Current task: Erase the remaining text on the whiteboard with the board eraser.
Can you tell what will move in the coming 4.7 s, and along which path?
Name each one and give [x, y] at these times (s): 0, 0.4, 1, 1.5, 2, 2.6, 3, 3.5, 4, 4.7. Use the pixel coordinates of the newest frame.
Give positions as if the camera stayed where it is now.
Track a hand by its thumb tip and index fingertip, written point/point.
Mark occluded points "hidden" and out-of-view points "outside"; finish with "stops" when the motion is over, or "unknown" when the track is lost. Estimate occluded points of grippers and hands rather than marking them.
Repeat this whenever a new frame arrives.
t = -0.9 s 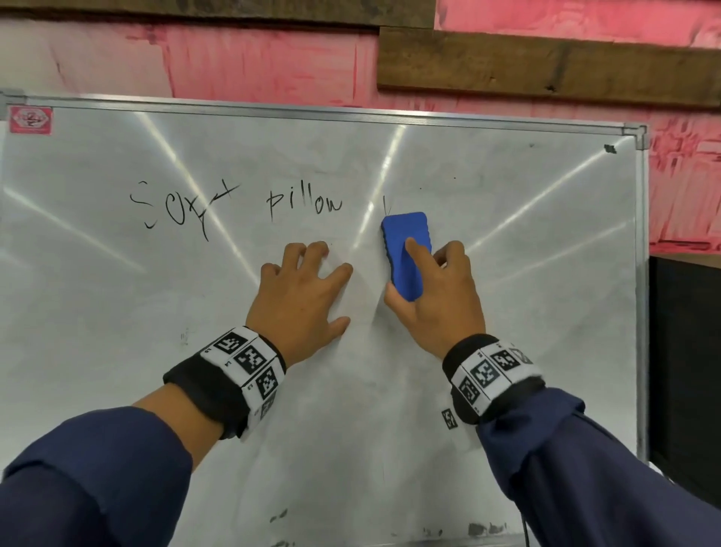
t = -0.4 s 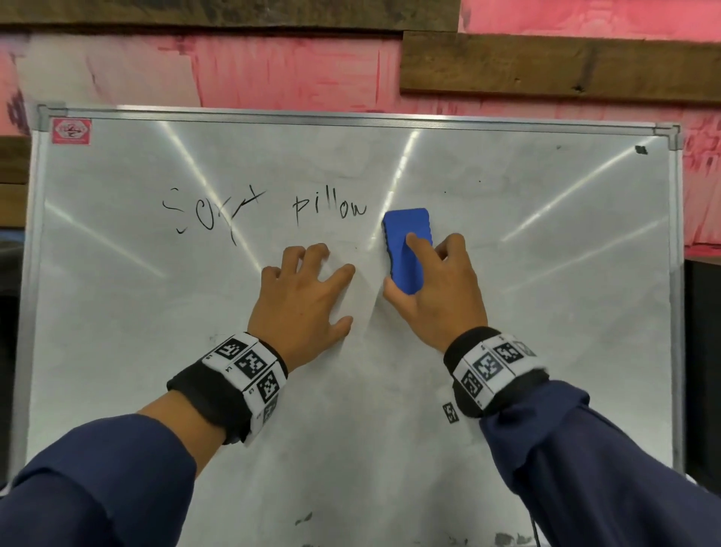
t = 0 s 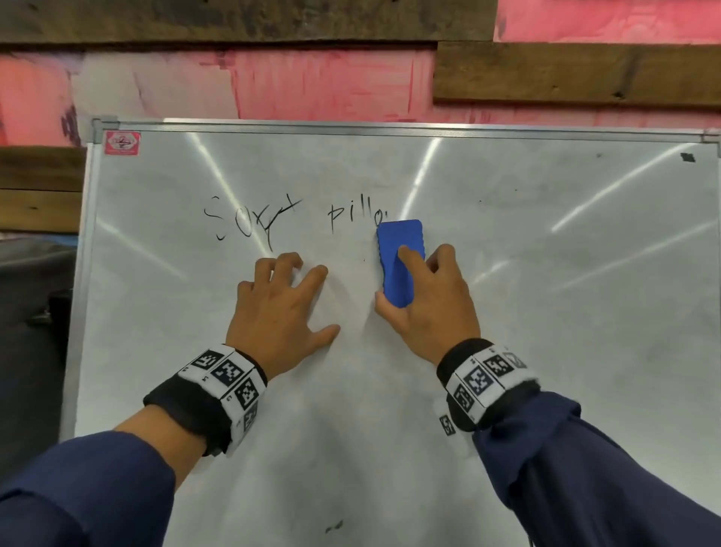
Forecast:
blue board eraser: [402, 263] [379, 251] [348, 260] [324, 262] [313, 253] [316, 223] [281, 233] [266, 218] [240, 230] [262, 270]
left hand: [337, 333]/[317, 278] [325, 327]/[309, 274] [318, 335]/[306, 280] [289, 286]/[280, 246] [342, 276]/[313, 239] [335, 244]/[317, 200] [297, 254]/[282, 214] [286, 240]/[267, 198] [262, 251]/[237, 206] [282, 287]/[264, 243]
right hand: [379, 295]/[401, 263] [355, 281]/[380, 255] [324, 292]/[351, 263] [297, 296]/[327, 267] [375, 295]/[393, 262] [381, 307]/[404, 258] [381, 314]/[403, 266] [353, 359]/[384, 286] [344, 381]/[379, 297] [342, 381]/[378, 297]

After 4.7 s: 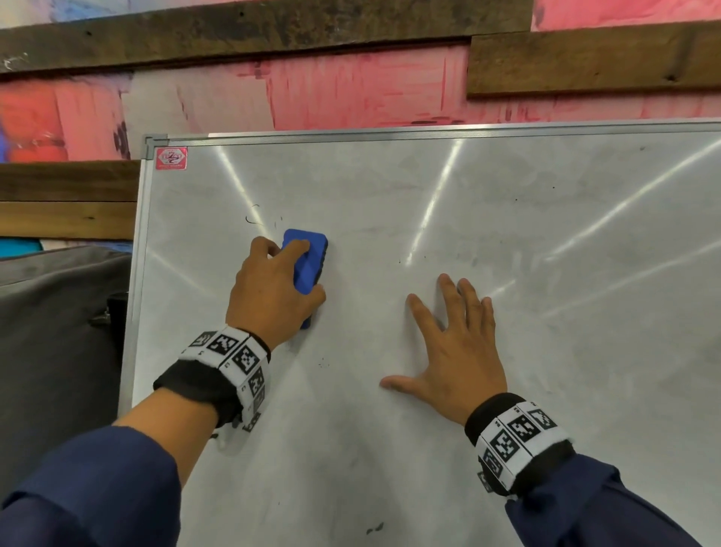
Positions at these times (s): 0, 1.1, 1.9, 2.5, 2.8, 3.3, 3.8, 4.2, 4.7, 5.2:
blue board eraser: [301, 271] [264, 259] [264, 239] [262, 241] [367, 266] [403, 283] [481, 318] [486, 289] [499, 451] outside
left hand: [321, 287]/[302, 245] [283, 270]/[264, 236] [286, 240]/[257, 206] [281, 245]/[255, 211] [383, 284]/[371, 247] [422, 287]/[405, 249] [467, 313]/[470, 280] [429, 359]/[420, 313] [439, 456]/[438, 414] outside/[513, 544]
right hand: [382, 379]/[415, 297] [382, 379]/[414, 297] [382, 380]/[413, 297] [383, 380]/[415, 297] [404, 380]/[427, 321] [446, 370]/[450, 341] [459, 360]/[471, 314] [474, 323]/[485, 292] [521, 502]/[506, 460] outside

